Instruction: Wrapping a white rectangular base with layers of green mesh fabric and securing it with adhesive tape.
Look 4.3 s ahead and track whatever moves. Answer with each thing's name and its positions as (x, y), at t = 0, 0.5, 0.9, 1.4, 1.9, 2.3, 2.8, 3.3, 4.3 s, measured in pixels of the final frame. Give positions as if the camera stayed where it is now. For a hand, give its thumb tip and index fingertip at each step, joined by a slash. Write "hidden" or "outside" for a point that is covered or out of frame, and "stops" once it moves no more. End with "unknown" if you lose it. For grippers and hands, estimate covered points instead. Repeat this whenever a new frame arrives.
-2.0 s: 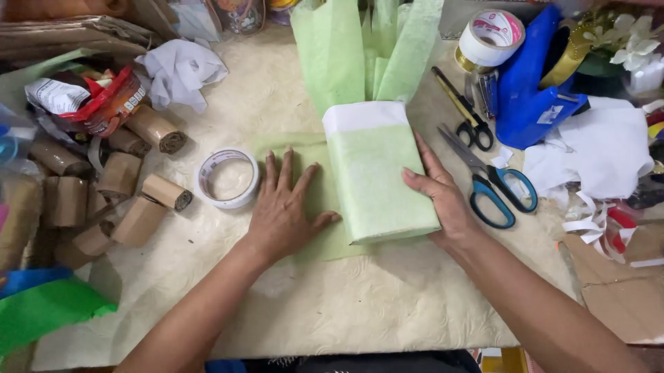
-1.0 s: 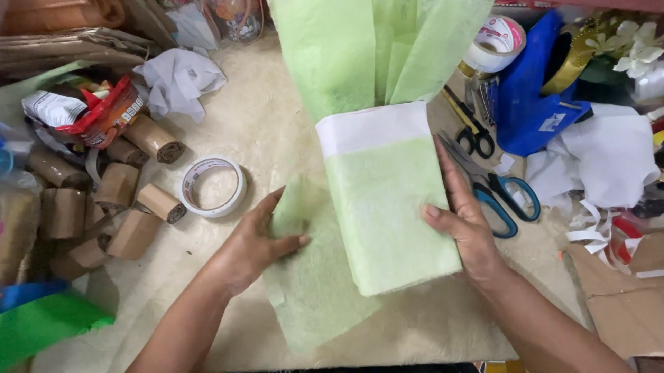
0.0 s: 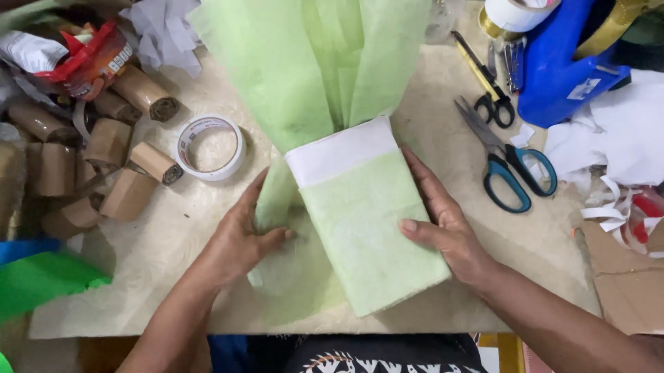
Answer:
white rectangular base wrapped in green mesh with ruffled top: (353, 184) (351, 191) (346, 193) (342, 194) (336, 195) (336, 194) (342, 192) stops
green mesh fabric sheet: (299, 247) (297, 239) (294, 238) (291, 239) (285, 242) (283, 242) (288, 243) (289, 238) (299, 227)
left hand: (294, 239)/(274, 174) (277, 233)/(248, 166) (275, 222)/(236, 172) (260, 225)/(213, 187) (241, 220)/(218, 206) (199, 229)/(247, 212) (271, 266)/(251, 218) (278, 259)/(292, 233) (342, 259)/(249, 196)
right hand: (404, 219)/(409, 145) (391, 224)/(398, 157) (388, 225)/(396, 158) (379, 223)/(384, 169) (374, 225)/(382, 165) (375, 224)/(380, 169) (458, 175)/(452, 149) (438, 192)/(452, 204) (432, 196)/(436, 196)

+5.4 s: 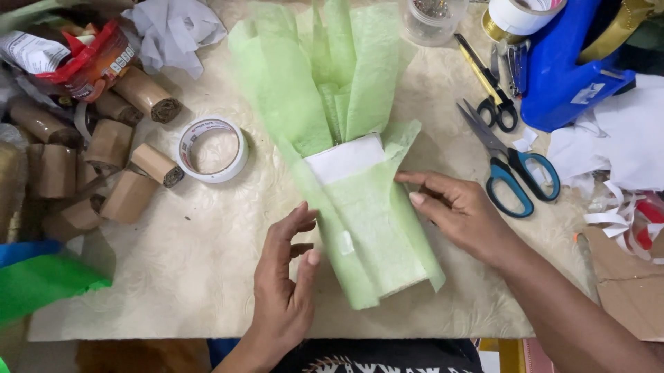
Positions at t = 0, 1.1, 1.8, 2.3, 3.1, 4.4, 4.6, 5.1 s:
white rectangular base wrapped in green mesh with ruffled top: (356, 190) (355, 190) (354, 193) (350, 190) (452, 121) (367, 170) (364, 173) (363, 176)
green mesh fabric sheet: (338, 234) (344, 230) (303, 234) (304, 241) hidden (303, 215) (301, 216) (285, 195)
left hand: (312, 252)/(303, 206) (341, 240)/(331, 205) (305, 234)/(267, 182) (290, 236)/(261, 186) unknown
right hand: (413, 198)/(397, 178) (399, 196)/(379, 154) (465, 157)/(461, 120) (392, 201)/(386, 157) (509, 156)/(505, 94) (411, 193)/(406, 141) (405, 196)/(402, 146) (400, 196)/(401, 145)

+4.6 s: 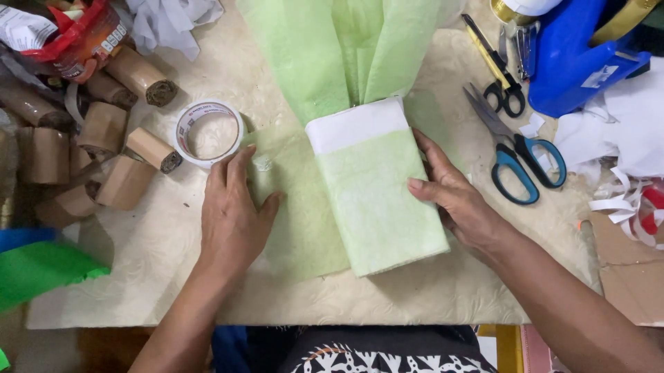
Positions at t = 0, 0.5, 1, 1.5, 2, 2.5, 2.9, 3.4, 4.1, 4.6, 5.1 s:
green mesh fabric sheet: (302, 203) (286, 181) (286, 181) (286, 181) (286, 181) (286, 181) (286, 181) (307, 203) (304, 204) (331, 200) (339, 196)
left hand: (275, 197)/(249, 147) (307, 203)/(285, 163) (359, 244)/(324, 175) (358, 243)/(324, 171) (356, 239)/(324, 171) (358, 241)/(324, 172) (292, 188)/(286, 154) (286, 155)/(274, 156) (277, 203)/(233, 158) (323, 200)/(319, 149) (325, 196)/(342, 164)
right hand: (410, 181)/(406, 130) (404, 182)/(405, 129) (403, 181)/(406, 133) (403, 182)/(407, 139) (402, 181)/(406, 138) (389, 191)/(394, 133) (379, 196)/(379, 146) stops

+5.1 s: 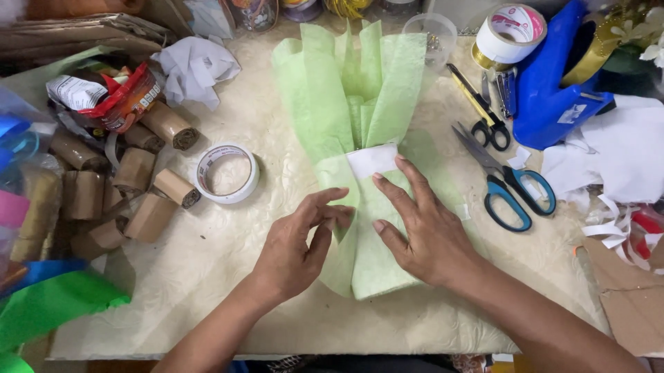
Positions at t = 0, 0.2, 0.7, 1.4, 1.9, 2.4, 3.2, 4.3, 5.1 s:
green mesh fabric sheet: (340, 223) (348, 207) (356, 216) (432, 211) (418, 213) (370, 218) (366, 218) (359, 220) (356, 225)
left hand: (329, 224)/(343, 195) (355, 267)/(361, 229) (373, 277)/(370, 236) (371, 276)/(369, 238) (370, 277)/(368, 238) (373, 276)/(370, 238) (370, 274)/(370, 238) (377, 301)/(366, 236) (338, 217)/(320, 172)
right hand: (377, 222)/(377, 176) (379, 222)/(377, 176) (389, 212)/(387, 167) (445, 182)/(468, 185) (416, 188)/(420, 200) (416, 183)/(411, 146) (392, 200)/(392, 154) (415, 297)/(409, 219) (401, 208)/(393, 165)

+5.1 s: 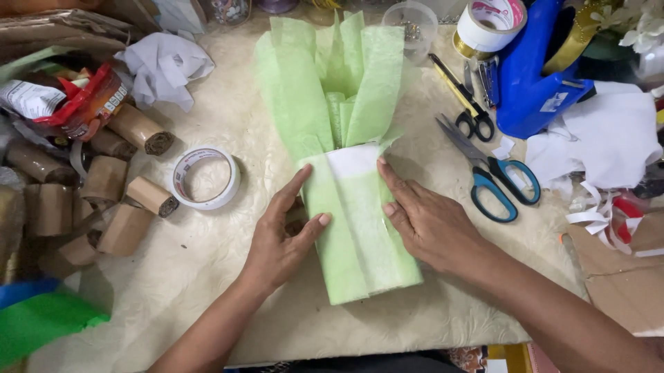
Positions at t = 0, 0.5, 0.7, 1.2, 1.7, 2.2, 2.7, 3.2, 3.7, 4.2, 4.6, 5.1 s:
green mesh fabric sheet: (342, 226) (341, 226) (406, 209) (418, 205) (419, 206) (423, 205) (419, 206) (418, 205) (420, 208) (428, 221) (422, 211) (423, 210)
left hand: (323, 217)/(303, 171) (323, 218)/(293, 168) (344, 222)/(276, 155) (288, 226)/(276, 171) (373, 241)/(332, 226) (373, 325)/(390, 209) (291, 220)/(309, 176) (261, 230)/(284, 186) (377, 322)/(380, 219) (427, 284)/(422, 217) (426, 270)/(397, 223) (424, 272)/(398, 214)
right hand: (387, 205)/(377, 161) (395, 211)/(398, 169) (410, 204)/(403, 181) (424, 182)/(420, 163) (420, 181)/(424, 167) (422, 179)/(417, 168) (420, 179)/(426, 163) (421, 178)/(416, 183) (417, 178)/(411, 181) (417, 178)/(426, 190) (419, 179)/(448, 186) (417, 180)/(409, 178)

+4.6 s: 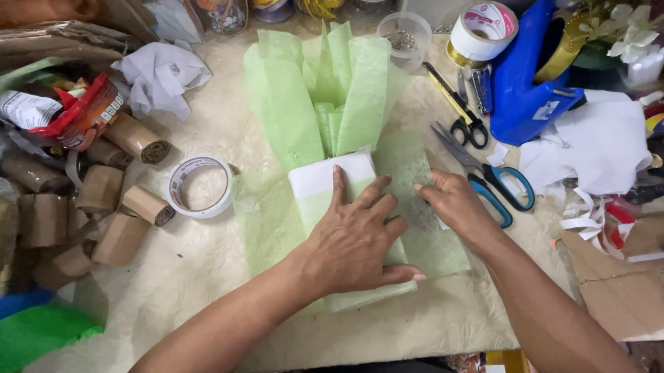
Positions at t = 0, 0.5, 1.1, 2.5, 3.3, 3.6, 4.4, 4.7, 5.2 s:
green mesh fabric sheet: (419, 218) (420, 216) (407, 213) (283, 243) (322, 239) (323, 240) (323, 236) stops
left hand: (423, 277)/(393, 230) (421, 279)/(395, 220) (296, 223)/(266, 189) (257, 240)/(243, 258) (301, 224)/(316, 229) (316, 255)/(317, 224) (331, 252)/(316, 200) (331, 252)/(315, 198) (339, 250)/(319, 196)
right hand: (415, 185)/(444, 193) (413, 187)/(405, 185) (407, 188)/(394, 176) (379, 214)/(370, 176) (378, 216)/(365, 178) (374, 215)/(365, 176) (378, 202)/(358, 178) (375, 202)/(358, 173) (359, 212)/(351, 171)

